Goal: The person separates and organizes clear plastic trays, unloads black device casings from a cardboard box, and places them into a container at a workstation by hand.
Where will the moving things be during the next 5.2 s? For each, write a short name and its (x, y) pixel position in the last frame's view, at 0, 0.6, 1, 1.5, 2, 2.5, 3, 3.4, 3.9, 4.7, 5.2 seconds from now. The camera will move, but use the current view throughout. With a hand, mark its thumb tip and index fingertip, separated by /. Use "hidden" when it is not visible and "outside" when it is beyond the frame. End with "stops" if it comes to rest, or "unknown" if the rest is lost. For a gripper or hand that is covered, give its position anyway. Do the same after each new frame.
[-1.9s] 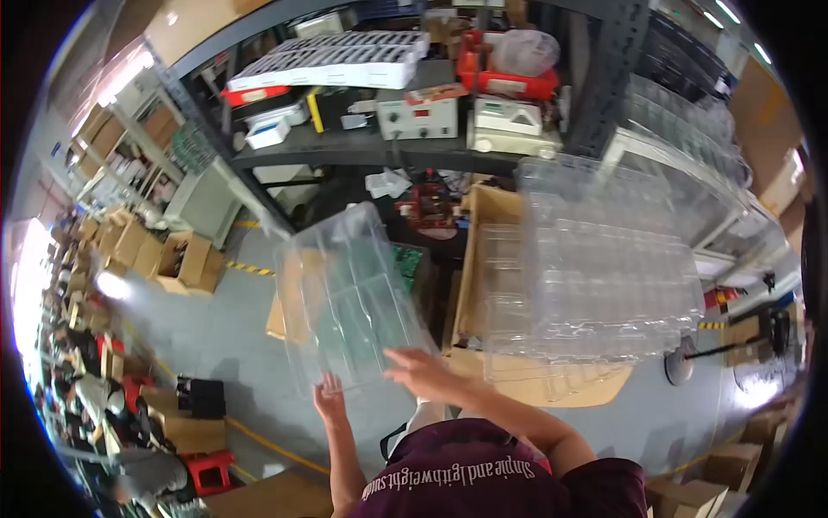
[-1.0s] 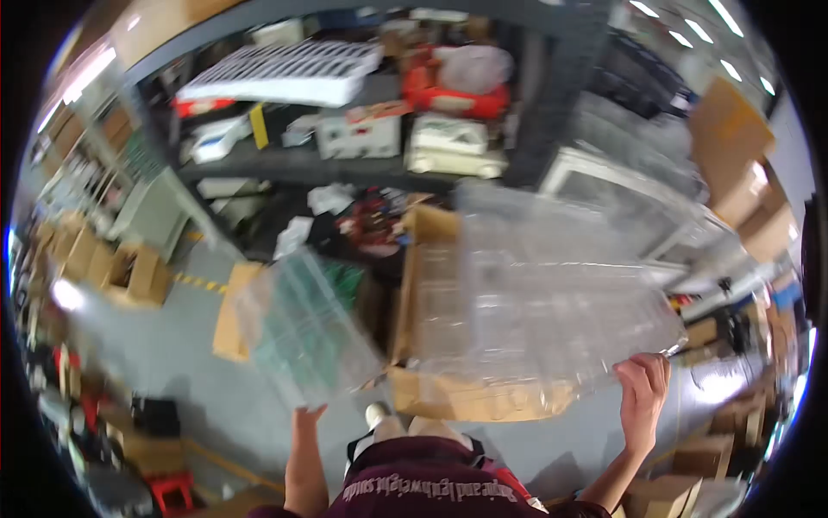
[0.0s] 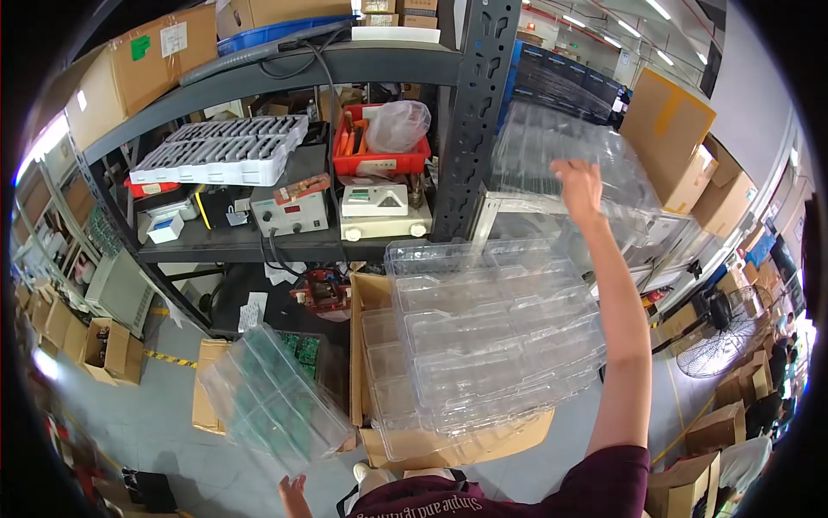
clear ribbed plastic tray: (572, 162) (575, 178) (583, 172) (575, 182) (537, 207) (438, 307) (529, 259) (652, 186) (571, 164) (570, 175) (568, 179)
left hand: (281, 477)/(281, 474) (281, 464)/(286, 453) (283, 471)/(287, 463) (283, 476)/(283, 481) (280, 431)/(297, 423) (270, 340)/(288, 288) (488, 419)/(457, 371) (495, 422)/(493, 369) (435, 429)/(403, 388) (426, 412)/(402, 379) (428, 395)/(404, 355)
right hand: (565, 175)/(557, 169) (566, 197)/(557, 188) (596, 197)/(589, 183) (692, 241)/(692, 222) (636, 349)/(645, 341) (589, 370)/(577, 376) (460, 379)/(505, 321) (641, 262)/(635, 231) (585, 200)/(566, 183) (584, 211)/(569, 192) (525, 333)/(533, 329)

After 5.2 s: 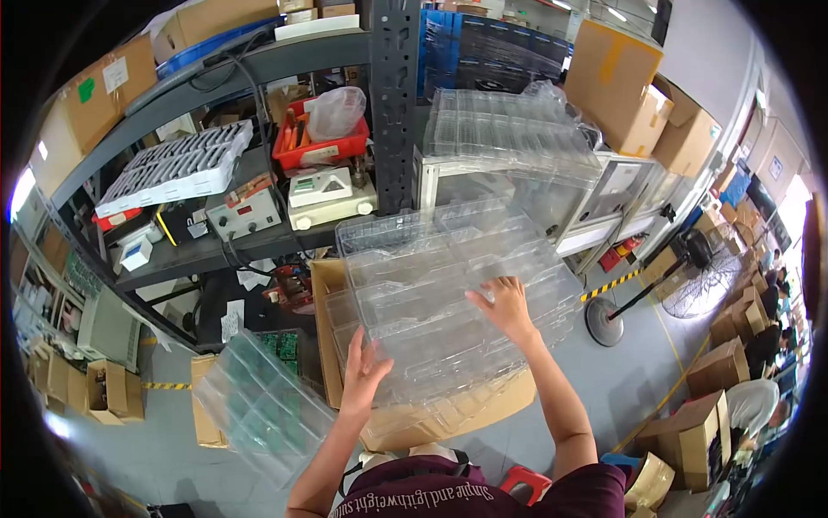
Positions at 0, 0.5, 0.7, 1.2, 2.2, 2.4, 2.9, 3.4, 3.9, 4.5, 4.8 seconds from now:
clear plastic compartment tray: (453, 304) (403, 306) (340, 332) (228, 444) (270, 405) (269, 402) (265, 398) (264, 403) (232, 400) hidden hidden
clear plastic compartment tray: hidden hidden hidden (398, 331) (398, 331) (398, 331) (441, 315) (324, 339) (197, 364) (233, 417) (254, 400)
left hand: (390, 364)/(362, 329) (310, 415)/(284, 375) (271, 442)/(246, 412) outside/(195, 510) (253, 459)/(232, 447) (248, 456)/(228, 441) (247, 451)/(227, 441) (255, 458)/(235, 452) (220, 435)/(199, 420) (178, 435)/(184, 429) (207, 410)/(202, 410)
right hand: (480, 290)/(489, 285) (420, 354)/(425, 346) (352, 399)/(349, 381) (282, 406)/(285, 364) (296, 472)/(293, 463) (332, 438)/(323, 423) (485, 360)/(479, 343) (399, 395)/(386, 382) (189, 448)/(181, 434) (311, 475)/(297, 467) (353, 444)/(342, 434)

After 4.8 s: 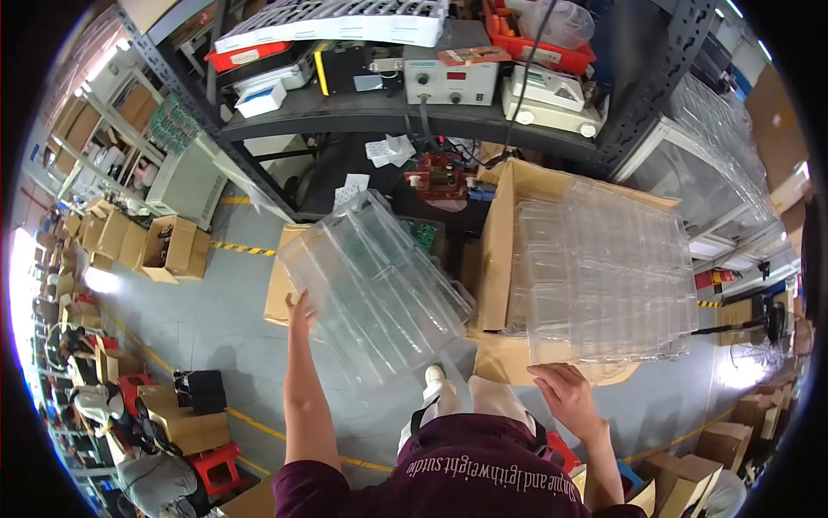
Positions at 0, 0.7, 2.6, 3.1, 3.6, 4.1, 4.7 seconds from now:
clear plastic compartment tray: (373, 291) (372, 293) hidden (371, 297) (372, 296) (392, 292) (392, 292)
clear ribbed plastic tray: (618, 272) (618, 272) hidden (694, 310) hidden (721, 119) (722, 135)
left hand: (307, 291)/(297, 289) (300, 287)/(281, 280) unknown
right hand: (543, 383)/(538, 370) (653, 365)/(668, 346) unknown

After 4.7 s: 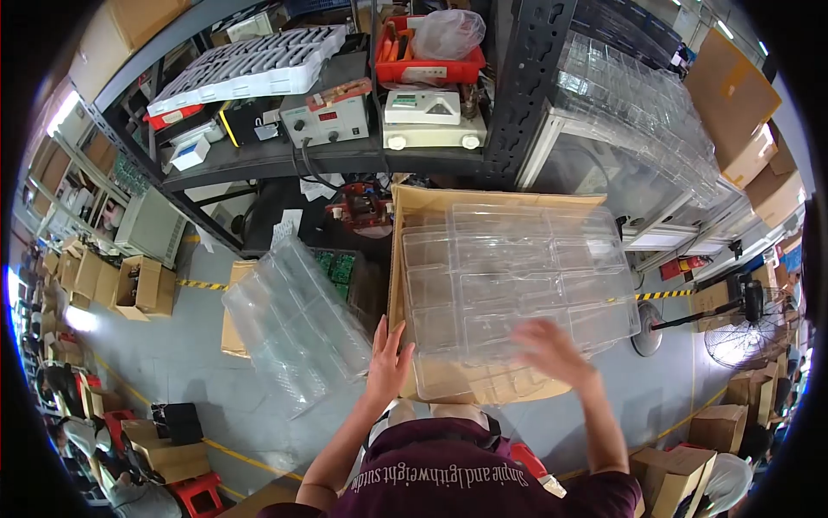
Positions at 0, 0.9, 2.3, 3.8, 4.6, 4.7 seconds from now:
clear plastic compartment tray: (537, 278) (544, 315) (566, 324) (401, 277) (384, 289) (383, 290)
clear ribbed plastic tray: hidden hidden (537, 322) (754, 303) (649, 111) (649, 109)
left hand: (410, 345)/(402, 324) (416, 341)/(411, 321) (422, 321)/(422, 301) (280, 351)/(280, 339) (302, 413)/(296, 394) (302, 414)/(295, 394)
right hand: (527, 348)/(522, 331) (507, 407)/(496, 391) (564, 390)/(564, 381) (746, 413)/(752, 397) (587, 79)/(606, 71) (594, 95)/(608, 72)

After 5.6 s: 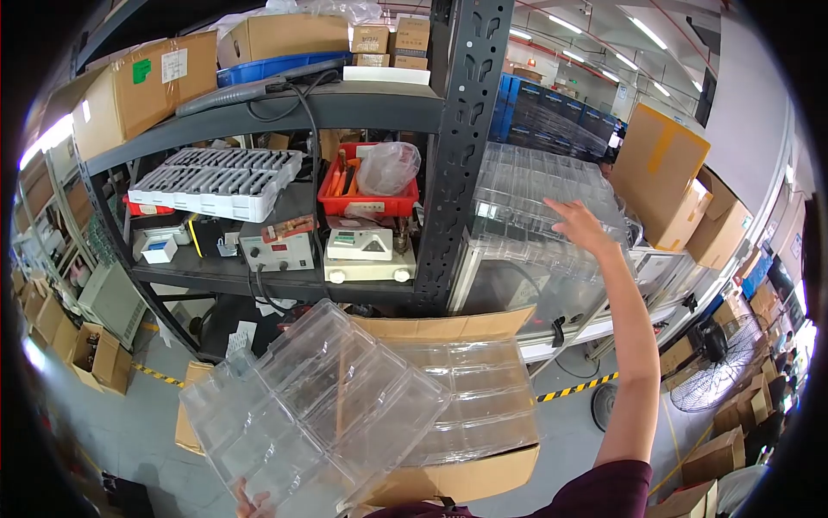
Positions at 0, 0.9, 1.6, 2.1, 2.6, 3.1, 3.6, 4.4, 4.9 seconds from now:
clear plastic compartment tray: (314, 412) (312, 408) (307, 413) (271, 424) (183, 413) (222, 424) (267, 403) (327, 399) (406, 423)
clear ribbed plastic tray: (546, 205) (549, 210) (553, 219) (551, 234) stops
clear plastic compartment tray: (466, 399) (466, 399) (466, 399) (466, 399) (441, 402) (441, 403) (478, 414) (591, 470) (563, 480)
left hand: (250, 504)/(243, 488) (244, 501)/(238, 484) (236, 495)/(238, 483) outside/(212, 510) (190, 511)/(191, 501) (190, 506)/(191, 484) (200, 485)/(203, 460) (236, 489)/(227, 452) (338, 480)/(332, 447)
right hand: (558, 228)/(548, 199) (564, 228)/(558, 217) (571, 255)/(568, 245) (550, 308)/(545, 295) (461, 430)/(466, 415) (462, 427)/(467, 417) (486, 449)/(495, 435) (602, 485)/(598, 489) (623, 427)/(608, 430)

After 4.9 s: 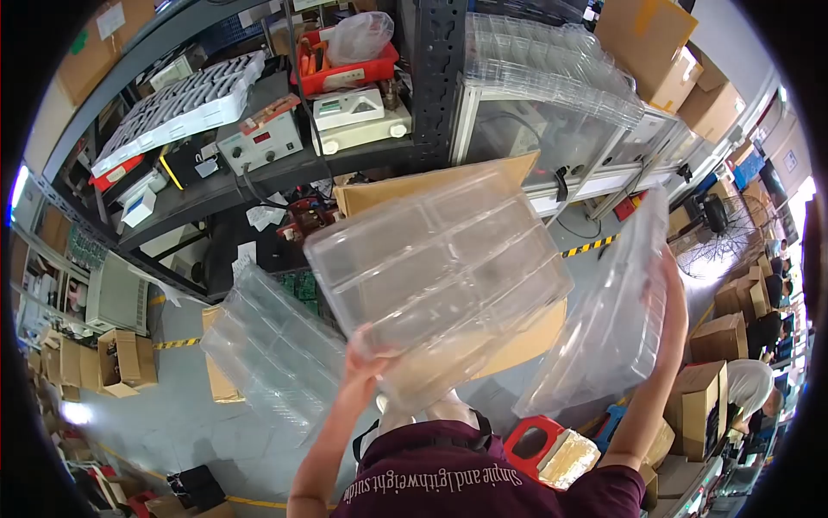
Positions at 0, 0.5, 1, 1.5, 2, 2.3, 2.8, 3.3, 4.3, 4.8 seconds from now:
clear plastic compartment tray: (440, 278) (462, 288) (465, 290) (471, 287) (358, 277) (210, 332) (220, 378) (211, 377) (193, 467) (196, 449)
clear plastic compartment tray: (615, 317) (483, 311) (467, 292) (469, 288) (355, 279) (208, 333) (221, 379) (212, 377) (196, 467) (199, 450)
clear plastic compartment tray: (512, 243) (512, 243) (512, 243) (512, 243) (512, 243) (512, 243) (461, 254) (354, 254) (234, 367) (246, 350)
left hand: (383, 364)/(367, 329) (416, 349)/(427, 335) (402, 346)/(420, 339) (436, 344)/(420, 335) (230, 400)/(235, 394) (212, 463)/(213, 450) (231, 473)/(231, 458) (231, 474)/(233, 457) outside outside
right hand: (666, 251)/(649, 258) (423, 282)/(423, 268) (408, 285)/(394, 280) (418, 282)/(404, 271) (569, 298)/(562, 299) (491, 301)/(486, 311) (524, 331)/(520, 328) (507, 308)/(503, 294) (282, 310)/(289, 305) (285, 307)/(293, 300)

